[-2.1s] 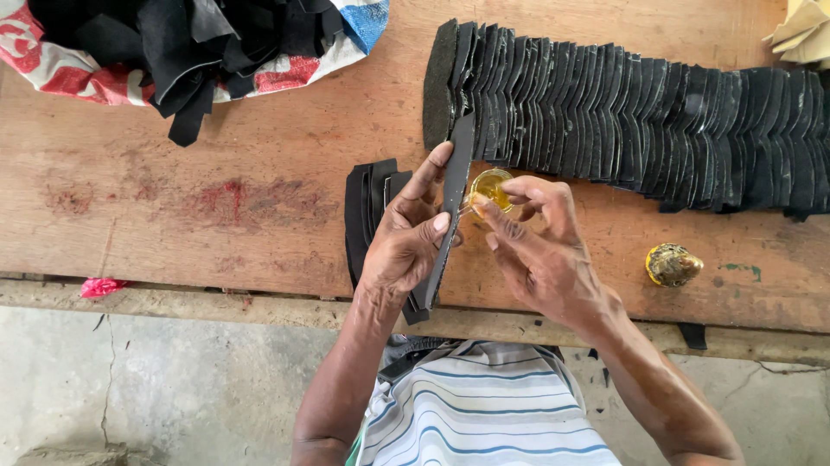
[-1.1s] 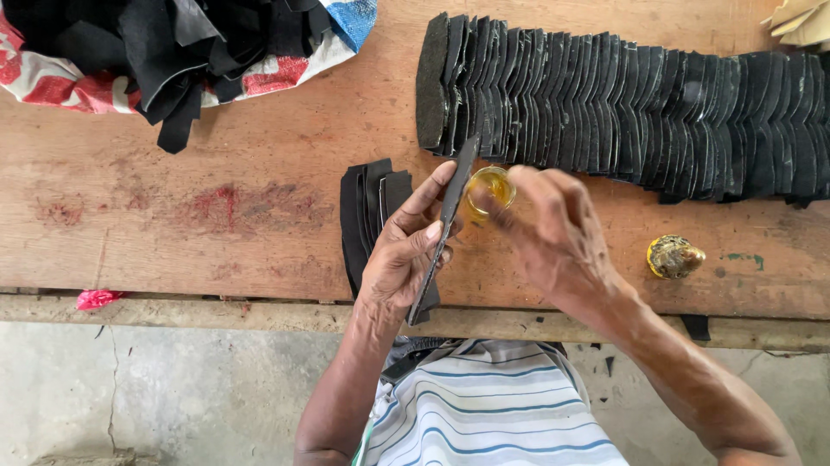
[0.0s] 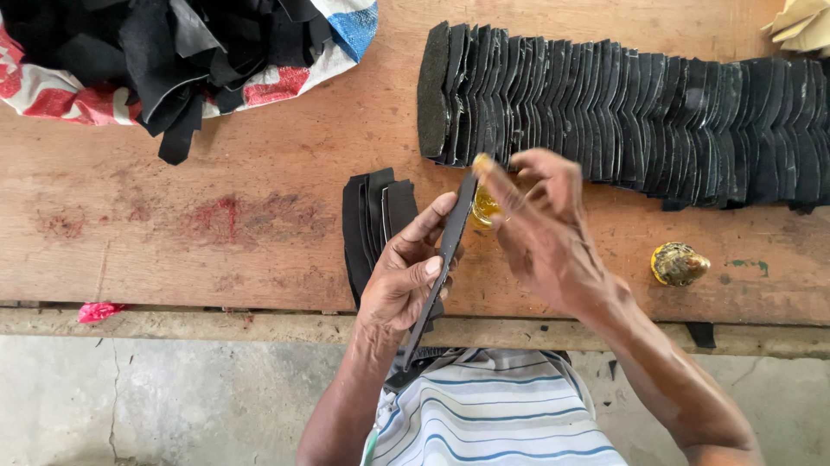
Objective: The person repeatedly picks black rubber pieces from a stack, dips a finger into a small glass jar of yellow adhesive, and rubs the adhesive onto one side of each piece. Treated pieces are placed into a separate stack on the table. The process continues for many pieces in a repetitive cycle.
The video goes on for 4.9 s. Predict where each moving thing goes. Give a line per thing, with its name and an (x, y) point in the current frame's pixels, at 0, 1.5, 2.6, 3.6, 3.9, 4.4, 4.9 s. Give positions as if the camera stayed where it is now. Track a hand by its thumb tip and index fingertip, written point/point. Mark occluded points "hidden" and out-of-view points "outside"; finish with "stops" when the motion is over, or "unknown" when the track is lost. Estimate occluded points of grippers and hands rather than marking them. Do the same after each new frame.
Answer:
black rubber strip: (445, 259) (429, 134) hidden (432, 134) stops
left hand: (438, 263)/(449, 202) (426, 107)/(398, 84) (428, 140)/(440, 85) (413, 151)/(411, 111) (386, 184)/(378, 166) (401, 80)/(420, 27) (401, 13)/outside
right hand: (499, 220)/(482, 177) (497, 266)/(547, 170) (511, 146)/(534, 63) (526, 121)/(547, 34) (519, 222)/(551, 128) (463, 200)/(475, 91) (311, 38)/outside

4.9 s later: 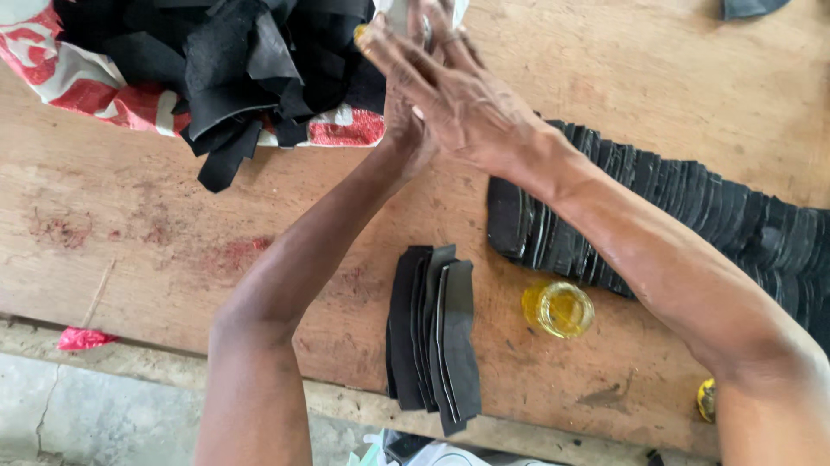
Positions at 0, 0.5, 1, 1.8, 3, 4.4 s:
black rubber strip: hidden hidden hidden (448, 336) (442, 351) (433, 360)
small stack of black rubber strips: (433, 337) (433, 337) (433, 337) (433, 337) (425, 349) (417, 353)
left hand: (481, 69)/outside (448, 43)/outside unknown
right hand: (394, 84)/outside (323, 53)/outside (397, 123)/(338, 48) (523, 346)/(551, 224) (492, 345)/(568, 256) (480, 361)/(554, 280)

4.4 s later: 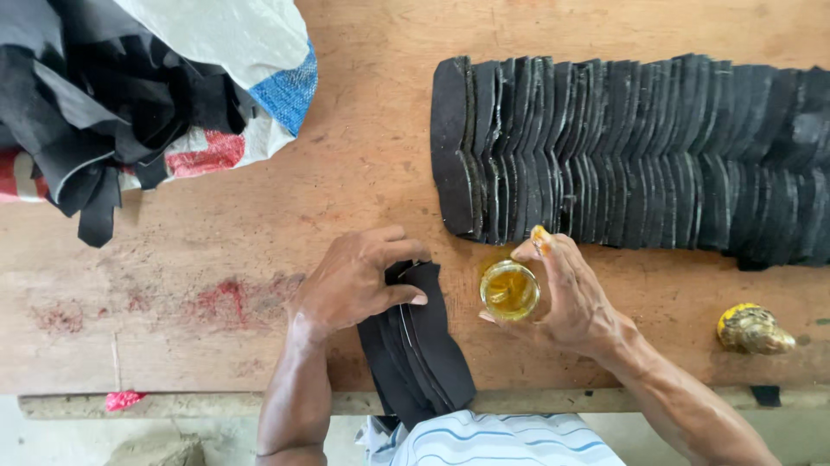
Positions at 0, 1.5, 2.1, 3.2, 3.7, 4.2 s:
black rubber strip: (437, 337) (455, 273) (455, 273) (419, 241) (410, 235) (432, 324)
small stack of black rubber strips: (410, 346) (391, 341) stops
left hand: (422, 301)/(425, 257) (440, 314)/(431, 246) (445, 267)/(430, 224) (399, 218)/(373, 194) (410, 246)/(395, 200) (429, 285)/(435, 209)
right hand: (490, 319)/(542, 234) (524, 328)/(516, 259) (539, 294)/(523, 274) (498, 291)/(512, 192) (523, 304)/(548, 231) (473, 310)/(475, 221)

